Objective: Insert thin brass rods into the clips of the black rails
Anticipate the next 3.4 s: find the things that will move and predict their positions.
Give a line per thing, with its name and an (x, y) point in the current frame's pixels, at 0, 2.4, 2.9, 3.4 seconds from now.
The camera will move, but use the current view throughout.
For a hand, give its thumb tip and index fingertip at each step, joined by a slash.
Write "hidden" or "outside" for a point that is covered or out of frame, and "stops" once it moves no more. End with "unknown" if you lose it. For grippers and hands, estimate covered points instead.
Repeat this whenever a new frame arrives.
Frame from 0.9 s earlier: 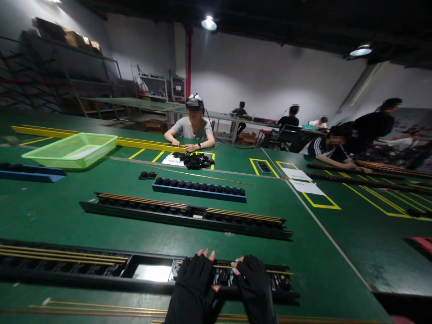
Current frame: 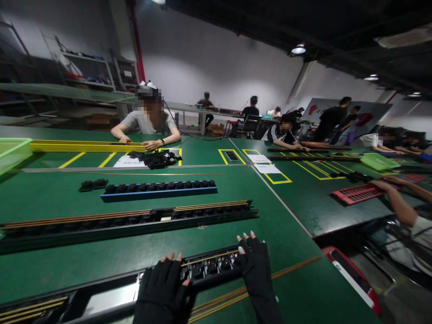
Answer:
left hand: (179, 279)/(182, 262) (189, 253)/(192, 251) stops

